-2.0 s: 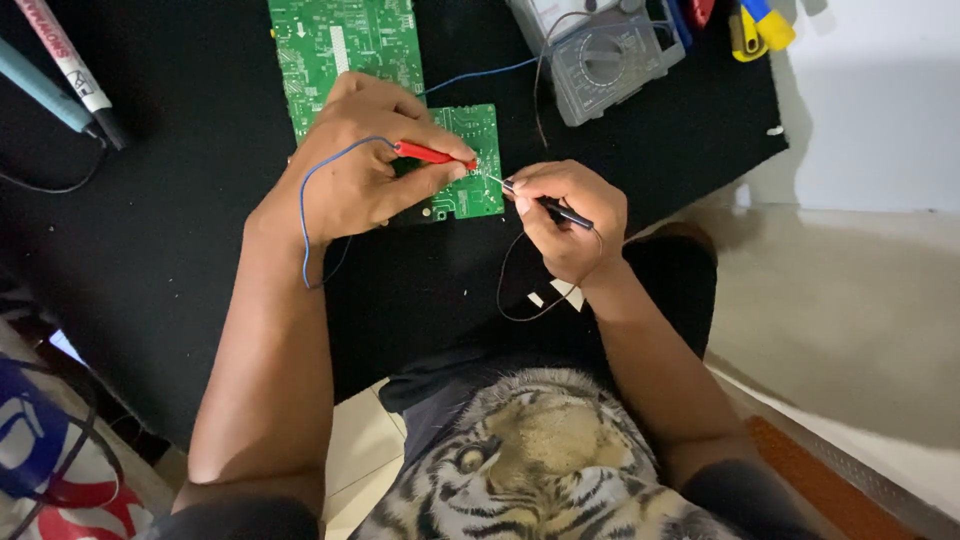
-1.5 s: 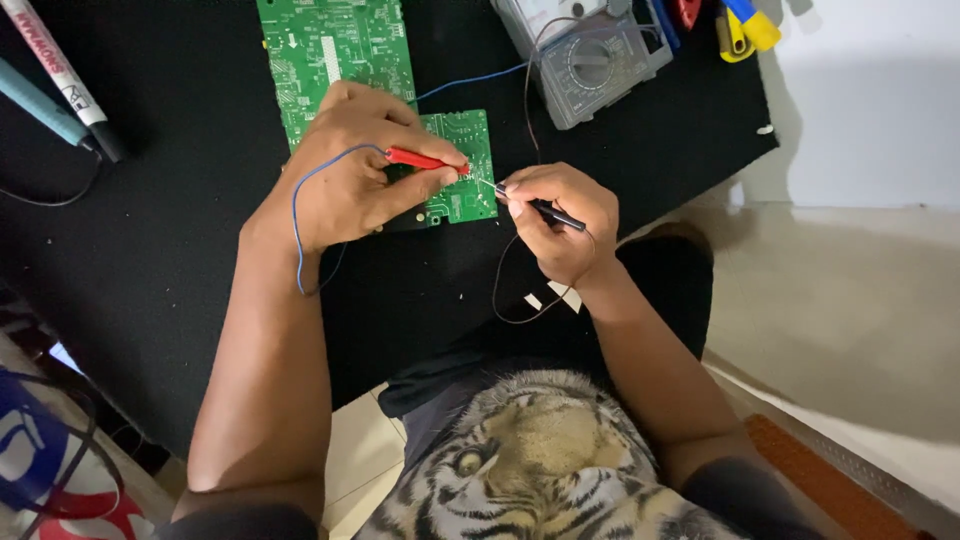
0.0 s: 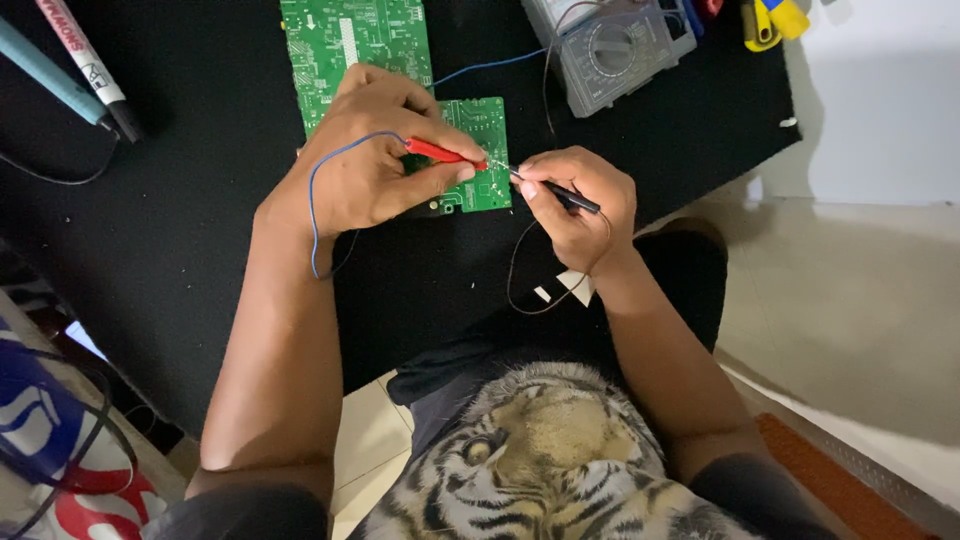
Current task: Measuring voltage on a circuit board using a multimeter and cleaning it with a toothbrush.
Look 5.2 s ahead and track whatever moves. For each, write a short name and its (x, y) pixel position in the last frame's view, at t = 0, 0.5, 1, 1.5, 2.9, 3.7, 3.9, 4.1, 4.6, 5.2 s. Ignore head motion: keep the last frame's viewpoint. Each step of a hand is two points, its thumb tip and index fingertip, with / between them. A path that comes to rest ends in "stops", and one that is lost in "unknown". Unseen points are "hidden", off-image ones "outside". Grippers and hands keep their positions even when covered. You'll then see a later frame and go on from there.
red multimeter probe: (444, 154) (445, 152) (447, 151) (447, 152) (447, 153) (435, 112) (425, 102) (404, 87) (425, 126) (440, 138)
left hand: (472, 171)/(481, 159) (472, 172)/(481, 156) (471, 170)/(480, 151) (470, 170)/(481, 150) (475, 172)/(481, 155) (464, 122)/(467, 113) (451, 112)/(459, 93) (432, 95)/(416, 123) (462, 129)/(469, 125) (477, 149)/(480, 133)
right hand: (525, 179)/(522, 174) (526, 177)/(524, 174) (525, 178)/(525, 173) (525, 180)/(524, 175) (526, 180)/(525, 177) (536, 171)/(538, 161) (542, 171)/(542, 155) (543, 174)/(542, 161) stops

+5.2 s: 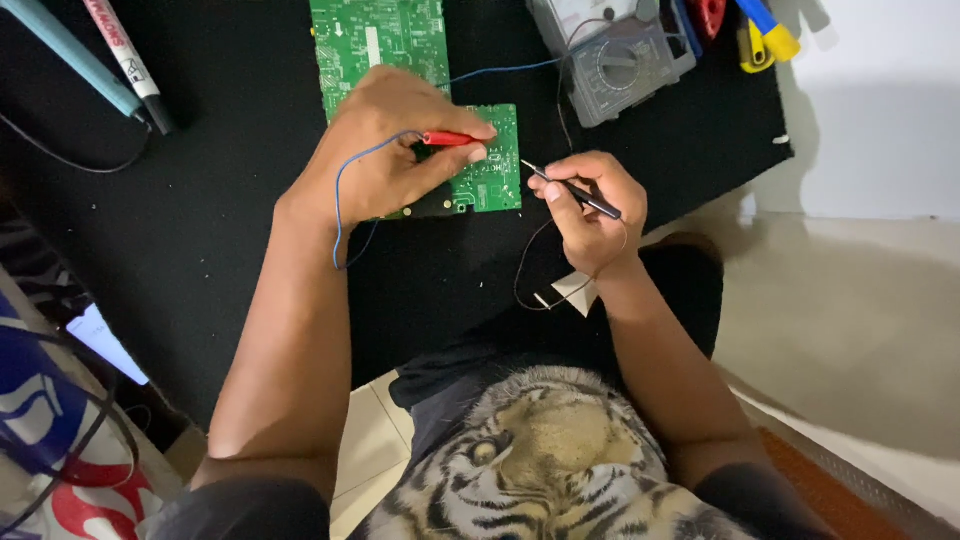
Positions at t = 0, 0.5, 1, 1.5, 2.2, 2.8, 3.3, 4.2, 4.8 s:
red multimeter probe: (454, 139) (455, 152) (463, 162) stops
left hand: (489, 151)/(492, 137) (483, 168)/(486, 163) (488, 180)/(492, 175) stops
right hand: (549, 179)/(550, 171) (545, 195)/(543, 188) (540, 199)/(539, 197) (538, 196)/(538, 198) (547, 179)/(548, 171) (536, 180)/(533, 172) (538, 180)/(536, 170) stops

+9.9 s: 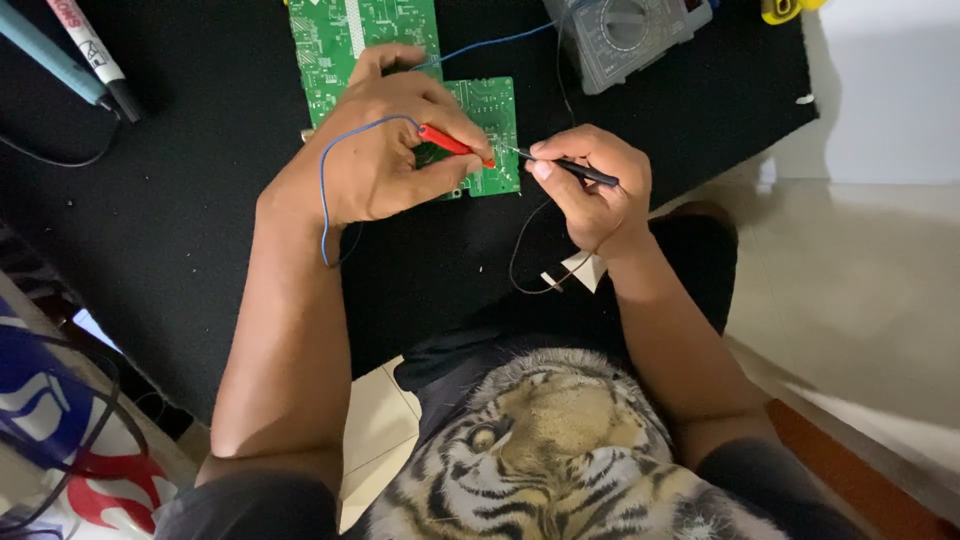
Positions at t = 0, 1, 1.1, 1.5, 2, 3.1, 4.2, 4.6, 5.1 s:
left hand: (482, 164)/(488, 159) (481, 162)/(487, 163) (481, 161)/(486, 162) (482, 161)/(487, 161) (481, 159)/(486, 159) (482, 160)/(488, 157) (482, 159)/(487, 157) (483, 162)/(488, 160) (479, 139)/(485, 143)
right hand: (539, 159)/(536, 154) (540, 158)/(537, 151) (540, 156)/(536, 151) (541, 155)/(540, 145) (543, 152)/(542, 144) (542, 152)/(537, 142) (546, 148)/(540, 137) (547, 149)/(541, 140) (553, 145)/(551, 130)

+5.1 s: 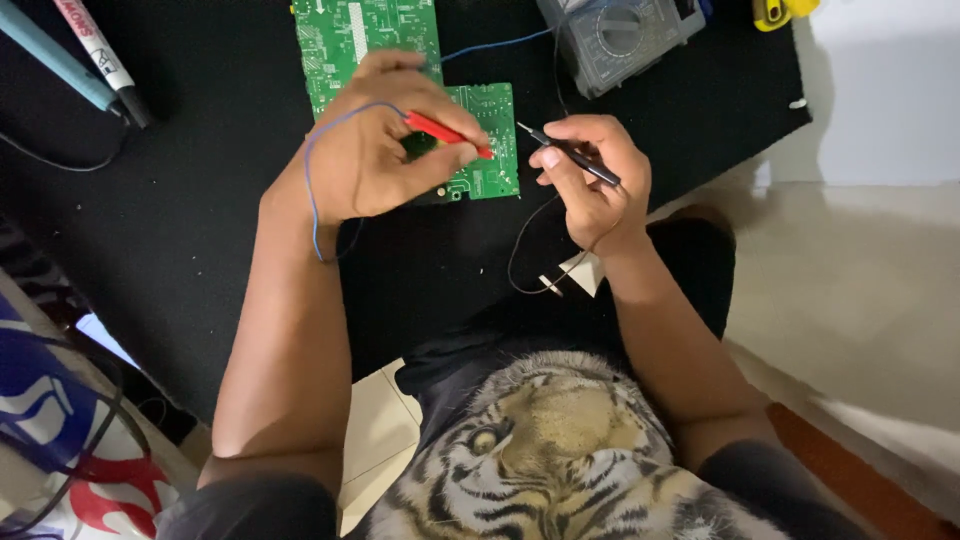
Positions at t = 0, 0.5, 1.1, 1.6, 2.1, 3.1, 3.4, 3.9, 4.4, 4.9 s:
red multimeter probe: (447, 135) (437, 101) (440, 105) (441, 105) (443, 108) (444, 112) stops
left hand: (477, 143)/(483, 148) (466, 110)/(467, 104) (467, 114)/(473, 111) (466, 113)/(474, 107) (468, 117)/(476, 108) (467, 118)/(478, 108) (466, 118)/(479, 109) (475, 129)/(483, 114) (467, 135)/(482, 124) (463, 123)/(474, 107)
right hand: (549, 149)/(547, 135) (546, 154)/(544, 137) (538, 158)/(530, 145) (540, 156)/(532, 145) (540, 157)/(530, 147) (538, 157)/(530, 145) (539, 157)/(531, 144) (538, 163)/(533, 146) (528, 160)/(523, 146) (532, 144)/(523, 136)

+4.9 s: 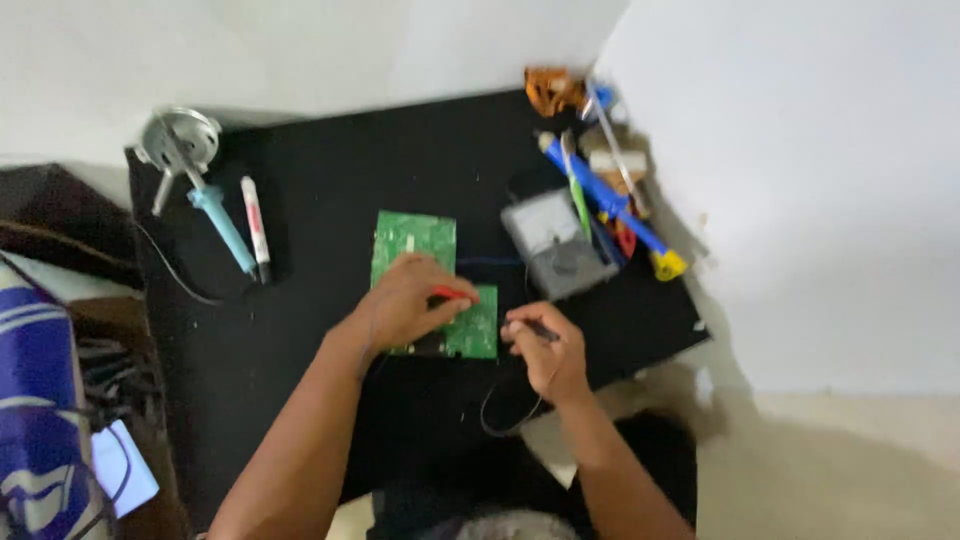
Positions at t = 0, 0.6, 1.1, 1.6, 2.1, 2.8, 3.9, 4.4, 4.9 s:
black multimeter probe: (537, 330) (528, 319) (524, 314) (524, 312) (525, 314) (525, 315) stops

